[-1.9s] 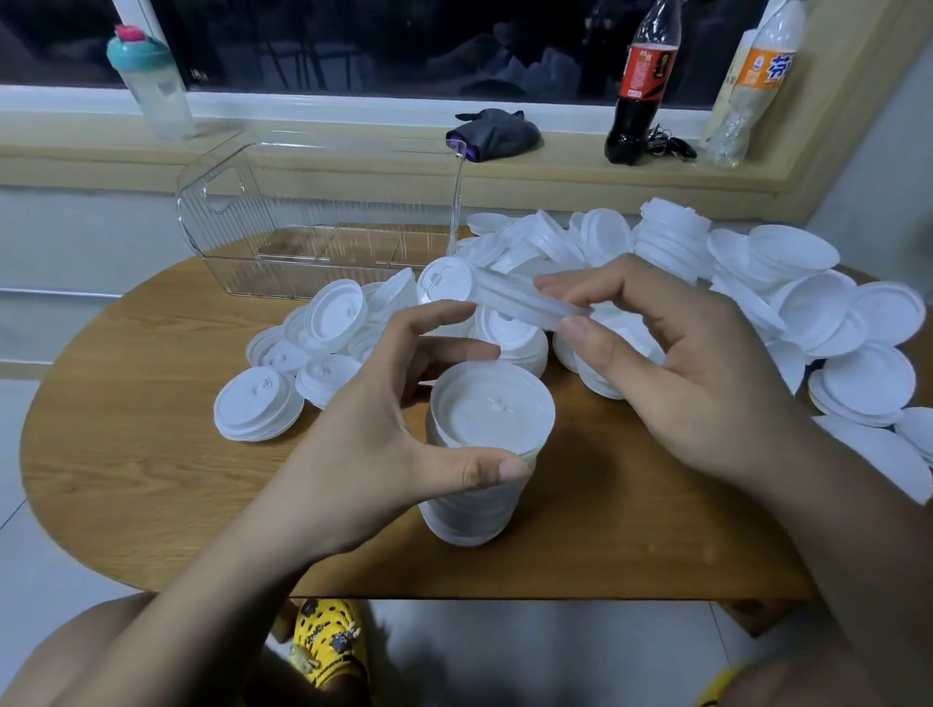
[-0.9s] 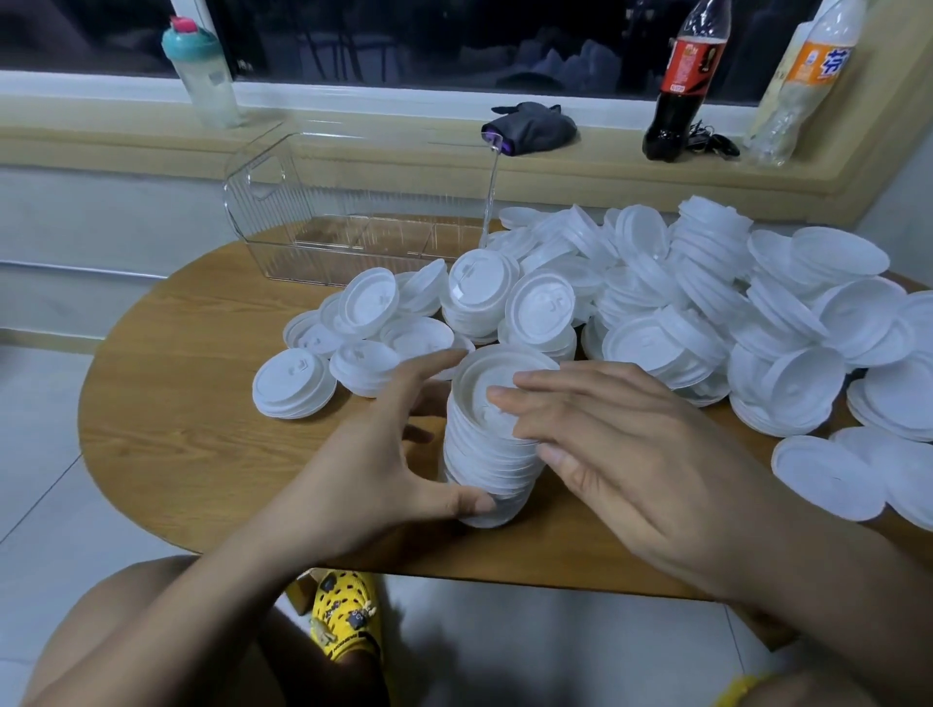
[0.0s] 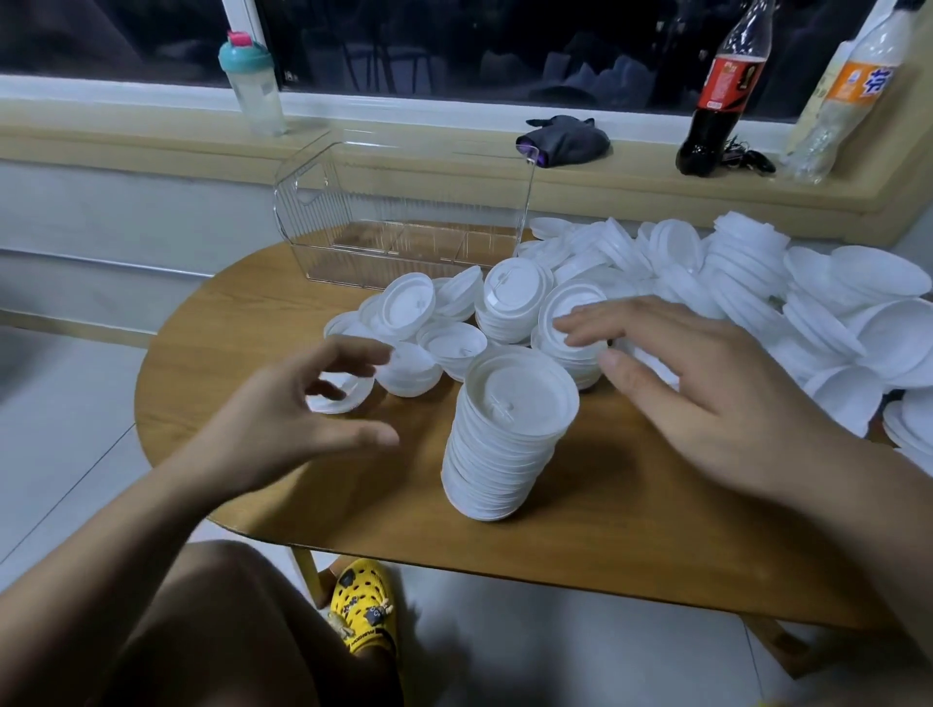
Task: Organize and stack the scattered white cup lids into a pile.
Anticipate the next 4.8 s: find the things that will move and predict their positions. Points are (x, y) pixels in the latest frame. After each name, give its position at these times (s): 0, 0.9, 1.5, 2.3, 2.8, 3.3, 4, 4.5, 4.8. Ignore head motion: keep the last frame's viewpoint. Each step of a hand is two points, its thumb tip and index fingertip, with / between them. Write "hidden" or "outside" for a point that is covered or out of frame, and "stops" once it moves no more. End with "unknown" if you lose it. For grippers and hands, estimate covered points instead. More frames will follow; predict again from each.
nested white cup lids: (338, 382) (327, 354) (415, 295) (515, 392) hidden hidden hidden hidden hidden
white cup lid: (573, 318) (576, 314) (587, 301) (540, 342) (515, 373) (520, 379) (520, 379) (520, 379) hidden
white cup lid: hidden hidden hidden (333, 380) (333, 380) (333, 380) (332, 381) (428, 306) (526, 342)
white cup lid: hidden hidden (567, 337) (567, 337) (567, 337) (567, 337) (567, 338) (589, 274) (558, 287)
left hand: (390, 443)/(390, 362) (348, 383)/(330, 310) (448, 332)/(408, 243) (527, 442)/(485, 311) (524, 433)/(496, 321) (408, 386)/(393, 331) (354, 415)/(329, 347) (449, 365)/(427, 276) (529, 420)/(509, 272)
right hand: (610, 352)/(573, 347) (624, 351)/(594, 351) (635, 338)/(601, 332) (587, 380)/(581, 379) (565, 414)/(528, 406) (606, 336)/(572, 323) (582, 362)/(585, 371) (636, 294)/(621, 297) (622, 325)/(614, 330)

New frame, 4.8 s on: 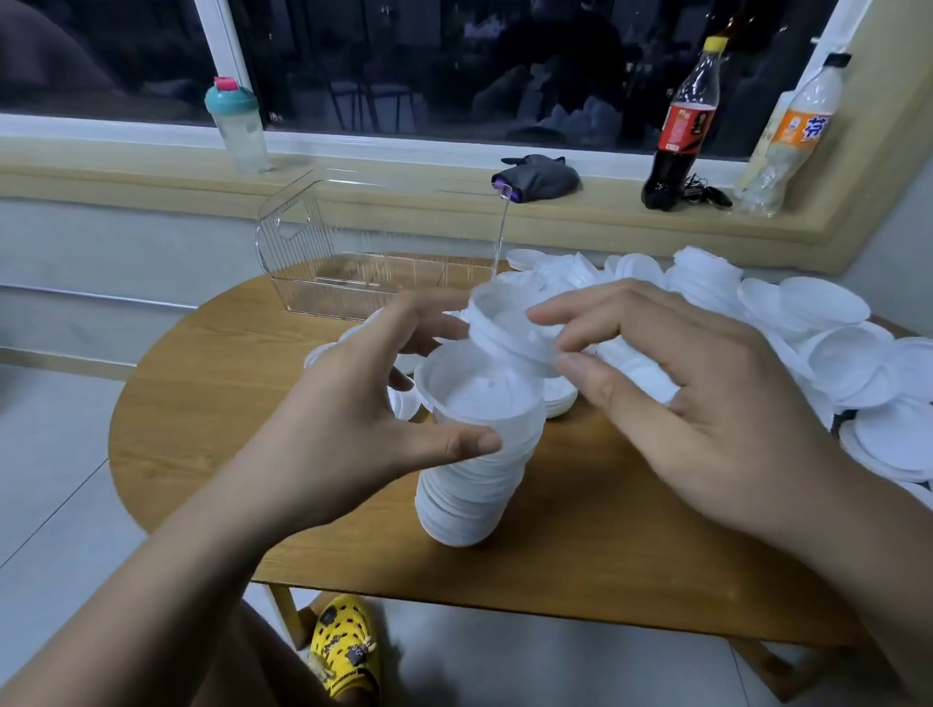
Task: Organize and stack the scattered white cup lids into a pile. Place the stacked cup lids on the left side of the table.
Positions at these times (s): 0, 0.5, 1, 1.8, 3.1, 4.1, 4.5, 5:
tall stack of white lids: (474, 461) (474, 461) (457, 455) (264, 378) (198, 282) (208, 280) stops
white cup lid: (518, 327) (488, 385) (472, 396) (260, 318) (193, 234) (198, 228) stops
nested white cup lids: hidden hidden (372, 407) (372, 407) (372, 407) (368, 394) (370, 400) (443, 422)
white cup lid: hidden hidden hidden hidden (426, 383) (443, 385) (448, 389) (507, 406)
left hand: (494, 452)/(475, 311) (505, 458)/(473, 317) (473, 536)/(451, 409) (291, 447)/(256, 368) (196, 318)/(146, 250) (400, 419)/(365, 353) (390, 427)/(360, 351) (469, 464)/(447, 385)
right hand: (577, 361)/(571, 365) (524, 424)/(516, 431) (510, 442)/(487, 435) (281, 351)/(275, 343) (223, 232)/(176, 211) (450, 420)/(446, 403) (453, 416)/(452, 419) (519, 440)/(519, 442)

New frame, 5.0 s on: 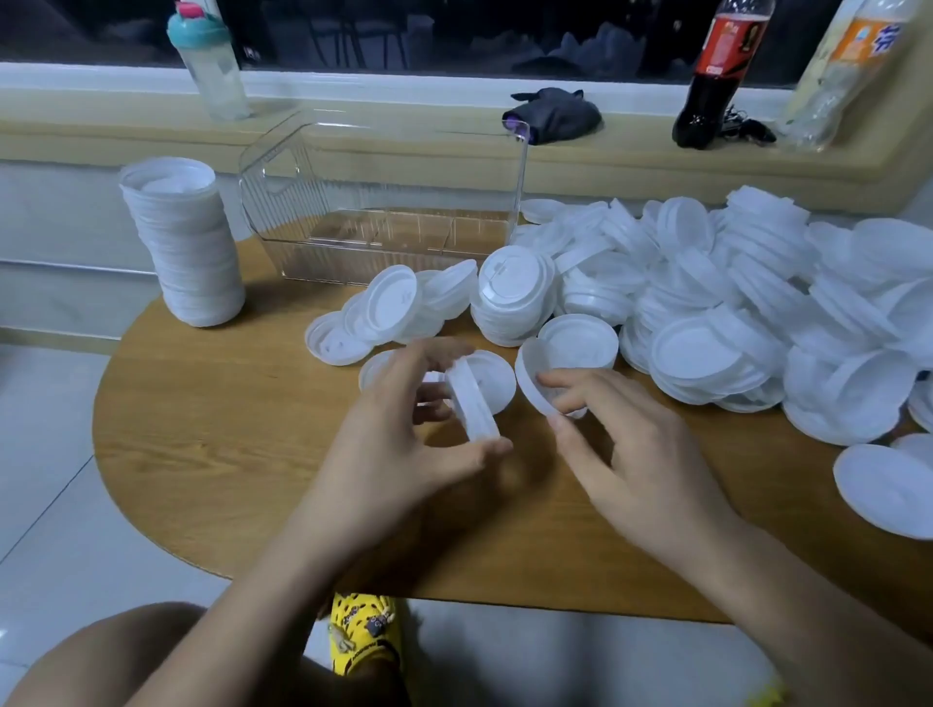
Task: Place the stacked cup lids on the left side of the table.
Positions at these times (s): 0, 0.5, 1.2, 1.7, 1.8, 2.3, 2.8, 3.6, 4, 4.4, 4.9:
nested white cup lids: (471, 401) (551, 470) hidden hidden hidden hidden (560, 480) stops
white cup lid: (542, 380) (560, 444) (549, 454) (549, 454) (549, 454) (549, 454) hidden hidden hidden hidden hidden
white cup lid: (490, 382) (490, 382) (490, 382) (488, 389) (493, 402) (480, 389) (565, 435) hidden hidden hidden hidden
nested white cup lids: (577, 346) (577, 346) (577, 346) (581, 357) (583, 361) (598, 371) (614, 359) (537, 449) stops
left hand: (505, 449)/(475, 359) (576, 515)/(552, 391) (473, 408)/(475, 340) (512, 427)/(479, 336) (512, 429)/(482, 331) (489, 440)/(480, 338) (579, 510)/(560, 361) (558, 531)/(541, 351) (554, 521)/(545, 361) (458, 420)/(445, 345) (439, 411)/(414, 352)
right hand: (559, 419)/(559, 421) (592, 487)/(587, 494) (613, 429)/(589, 413) (604, 395)/(596, 385) (604, 395)/(600, 391) (630, 404)/(622, 396) (650, 399)/(644, 390) (577, 490)/(558, 485) (571, 494)/(545, 478) (629, 443)/(615, 424) (634, 430)/(624, 428)

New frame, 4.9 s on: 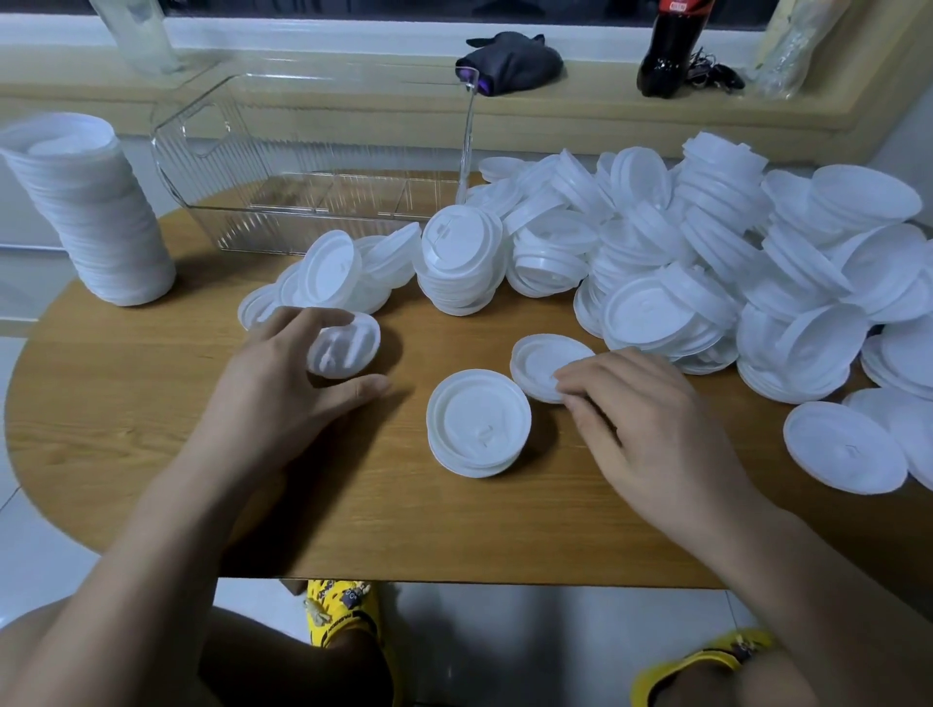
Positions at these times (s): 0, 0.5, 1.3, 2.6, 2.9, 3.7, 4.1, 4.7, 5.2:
white cup lid: (553, 367) (469, 405) (448, 413) hidden hidden hidden hidden hidden hidden
white cup lid: (341, 346) (341, 346) (371, 329) (385, 394) (385, 394) (385, 394) (385, 394) hidden hidden
white cup lid: (331, 268) (331, 268) (331, 268) (331, 268) (331, 268) (287, 275) (353, 329) (365, 388) hidden
white cup lid: (389, 252) (389, 252) (389, 252) (389, 252) (375, 259) (396, 227) (394, 257) (385, 355) (381, 381)
left hand: (380, 385)/(353, 324) (371, 376)/(336, 314) (396, 361)/(355, 286) (369, 417)/(350, 304) (292, 313)/(259, 245) (326, 318)/(288, 242) (382, 394)/(348, 237) (398, 456)/(368, 250) (386, 460)/(376, 264)
right hand: (581, 397)/(570, 395) (513, 453)/(501, 458) (507, 452)/(481, 431) (416, 281)/(407, 278) (387, 283)/(397, 276) (415, 252)/(414, 252) (425, 285)/(421, 283) (421, 394)/(412, 398) (419, 418)/(403, 419)

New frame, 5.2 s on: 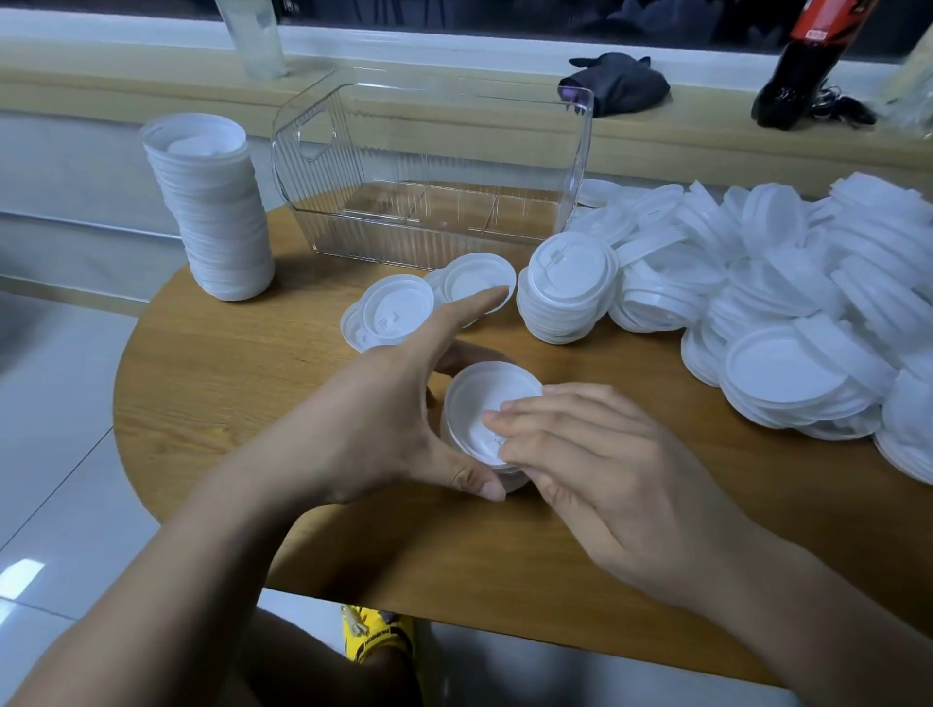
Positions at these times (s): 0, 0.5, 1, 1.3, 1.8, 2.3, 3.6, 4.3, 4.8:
white cup lid: (397, 308) (397, 308) (391, 306) (386, 291) (461, 347) (479, 416) hidden hidden hidden
white cup lid: (478, 281) (478, 281) (470, 282) (464, 272) (550, 293) (525, 381) (499, 413) stops
white cup lid: (362, 329) (362, 329) (362, 329) (362, 329) (362, 329) (362, 329) (377, 321) (367, 310) (408, 312)
white cup lid: hidden (440, 297) (440, 297) (440, 297) (440, 297) (440, 297) (440, 297) (443, 292) (479, 258)
left hand: (499, 502)/(506, 291) (406, 306)/(401, 277) (419, 341)/(385, 269) (417, 331)/(382, 265) (479, 415)/(475, 295) (507, 486)/(515, 286) (404, 344)/(388, 277) (392, 344)/(362, 265) (438, 380)/(393, 226)
right hand: (532, 458)/(512, 456) (542, 338)/(519, 337) (490, 312)/(497, 310) (490, 292)/(496, 301) (598, 338)/(585, 333) (564, 433)/(545, 431) (493, 297)/(487, 297) (459, 304)/(468, 311) (520, 285)/(514, 283)

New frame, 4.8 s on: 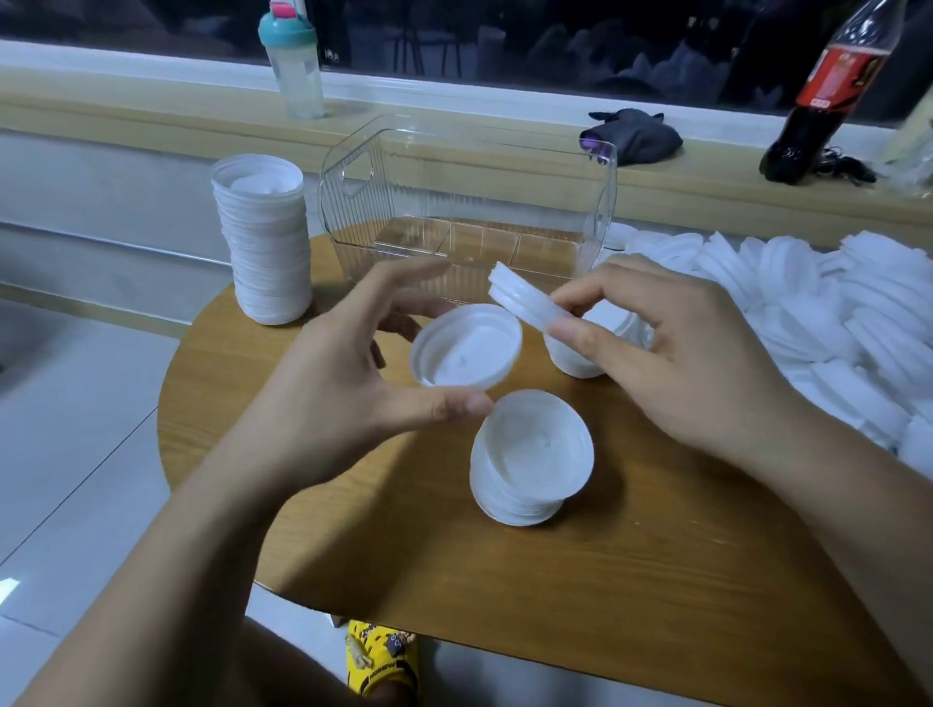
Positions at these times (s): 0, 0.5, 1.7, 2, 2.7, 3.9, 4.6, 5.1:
white cup lid: (466, 347) (543, 450) hidden hidden hidden hidden hidden hidden
white cup lid: (531, 300) (559, 399) (633, 436) (633, 436) (633, 436) (633, 436) (633, 436) hidden
white cup lid: (601, 315) (601, 315) (601, 315) (610, 304) (574, 341) (617, 301) (669, 335) (634, 433)
left hand: (494, 411)/(451, 268) (556, 519)/(558, 326) (575, 321)/(559, 283) (624, 334)/(592, 267) (596, 395)/(586, 292) (640, 359)/(616, 244) (573, 337)/(581, 301) (568, 357)/(564, 347)
right hand: (563, 325)/(557, 323) (595, 441)/(574, 431) (707, 373)/(686, 366) (693, 335)/(661, 311) (643, 338)/(626, 309) (651, 297)/(627, 293) (693, 324)/(695, 323) (660, 397)/(670, 407)

